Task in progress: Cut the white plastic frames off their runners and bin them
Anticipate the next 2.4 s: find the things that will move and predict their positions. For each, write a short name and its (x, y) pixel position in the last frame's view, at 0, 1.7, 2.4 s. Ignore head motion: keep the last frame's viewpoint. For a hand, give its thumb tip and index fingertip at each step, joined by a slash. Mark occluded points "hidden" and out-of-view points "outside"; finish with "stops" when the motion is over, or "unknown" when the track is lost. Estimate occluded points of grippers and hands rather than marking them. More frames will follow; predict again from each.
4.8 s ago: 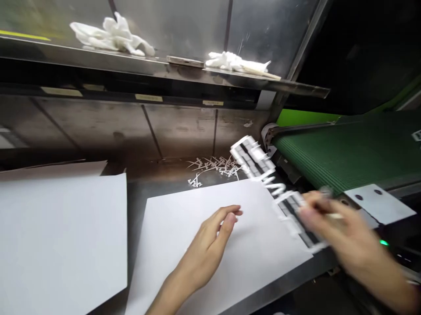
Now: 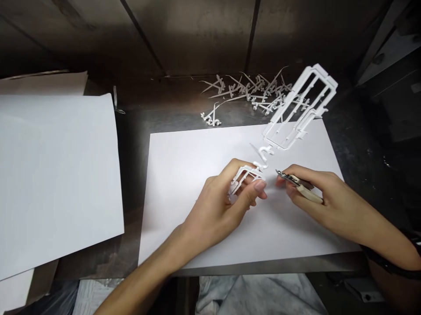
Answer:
white plastic frames on runner: (266, 153) (285, 178) (282, 178)
cutters with cream handles: (299, 186) (299, 207) (298, 204)
left hand: (266, 188)/(261, 185) (269, 200)/(264, 215) (268, 200)/(264, 214)
right hand: (286, 193)/(283, 193) (283, 216)/(296, 222) (277, 213)/(287, 220)

